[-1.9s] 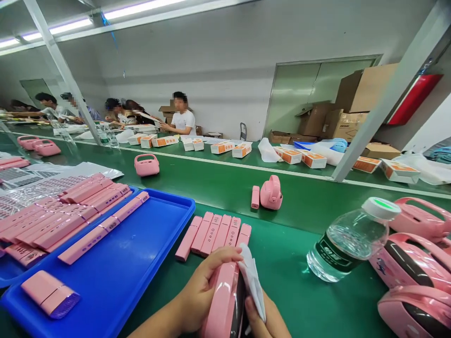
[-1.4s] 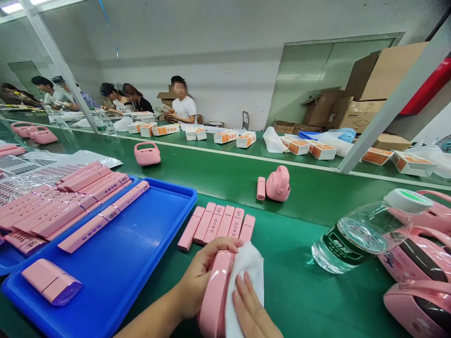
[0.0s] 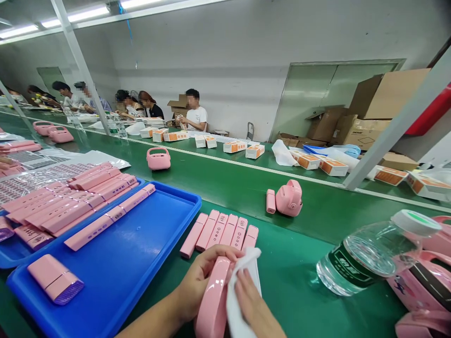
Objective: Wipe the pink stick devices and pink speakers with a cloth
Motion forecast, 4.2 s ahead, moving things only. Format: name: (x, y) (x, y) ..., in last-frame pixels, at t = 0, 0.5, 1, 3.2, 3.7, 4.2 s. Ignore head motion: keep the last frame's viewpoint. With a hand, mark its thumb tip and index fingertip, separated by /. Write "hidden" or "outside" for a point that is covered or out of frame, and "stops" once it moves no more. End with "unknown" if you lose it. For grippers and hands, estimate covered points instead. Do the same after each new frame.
white cloth: (243, 286) (251, 296) (268, 304) (261, 316) (276, 321) (290, 325)
pink speaker with handle: (215, 299) (219, 306) (229, 317) hidden hidden outside
left hand: (235, 272)/(237, 266) (236, 266)/(233, 258) (232, 257)/(232, 251) unknown
right hand: (236, 312)/(223, 287) (241, 310)/(232, 284) (258, 315)/(251, 276) (234, 323)/(230, 297) unknown

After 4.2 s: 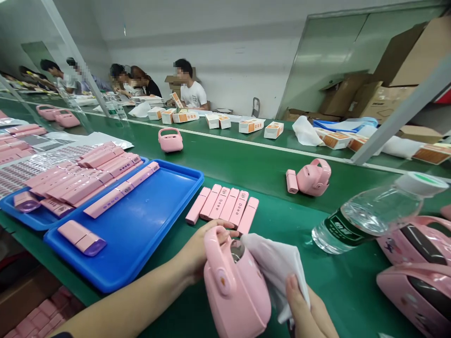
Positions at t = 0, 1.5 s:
white cloth: (280, 270) (282, 252)
pink speaker with handle: (236, 286) (245, 270)
left hand: (234, 231)/(234, 228) (239, 233)/(254, 234)
right hand: (280, 290)/(267, 265) (287, 256)/(265, 241)

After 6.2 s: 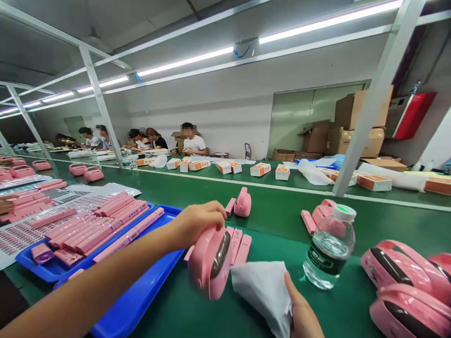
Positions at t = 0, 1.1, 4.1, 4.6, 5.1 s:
white cloth: (264, 291) (248, 286) (204, 269) (249, 289) (244, 325)
pink speaker with handle: (211, 261) (222, 301) hidden hidden hidden
left hand: (215, 226)/(220, 236) (228, 268)/(224, 277) unknown
right hand: (283, 269)/(268, 275) (238, 325)/(231, 282) (194, 327)/(186, 289) (245, 279)/(236, 282) (248, 276)/(227, 281)

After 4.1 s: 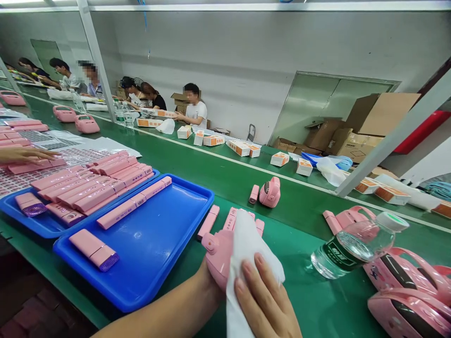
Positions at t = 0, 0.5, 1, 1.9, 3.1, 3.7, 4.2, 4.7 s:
white cloth: (248, 258) (278, 276) (291, 318) (327, 295) hidden (301, 284) (303, 280) (302, 273)
pink speaker with handle: hidden hidden hidden (268, 285) (260, 267) (278, 310) (275, 309) (280, 309)
right hand: (238, 316)/(236, 282) (277, 268)/(258, 266) (293, 270)/(261, 268) (304, 326)/(332, 287) unknown

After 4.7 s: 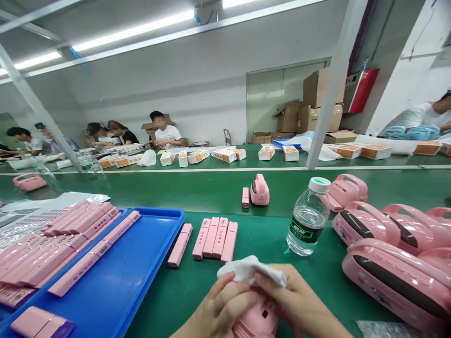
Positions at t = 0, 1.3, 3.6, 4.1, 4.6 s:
white cloth: (250, 270) (254, 256) hidden (262, 265) (234, 266)
pink speaker with handle: (255, 315) (204, 186) (202, 192) stops
pink stick device: (123, 226) (123, 226) hidden (212, 261) hidden
left hand: (255, 336)/(263, 311) (194, 179)/(190, 178) unknown
right hand: (251, 274)/(247, 292) (260, 244)/(257, 248) unknown

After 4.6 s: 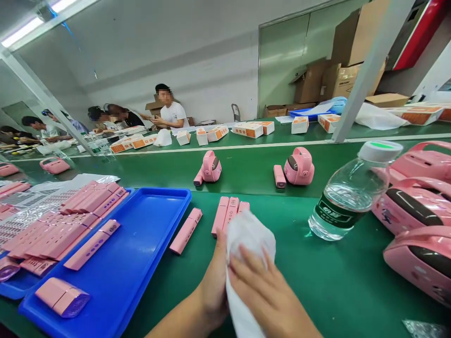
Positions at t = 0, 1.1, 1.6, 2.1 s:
white cloth: (248, 253) (279, 242) (288, 247) (248, 249)
pink stick device: hidden (254, 273) (242, 269) hidden
right hand: (249, 294)/(233, 263) (271, 262)/(262, 229) (284, 253)/(277, 226) (244, 301)/(233, 267)

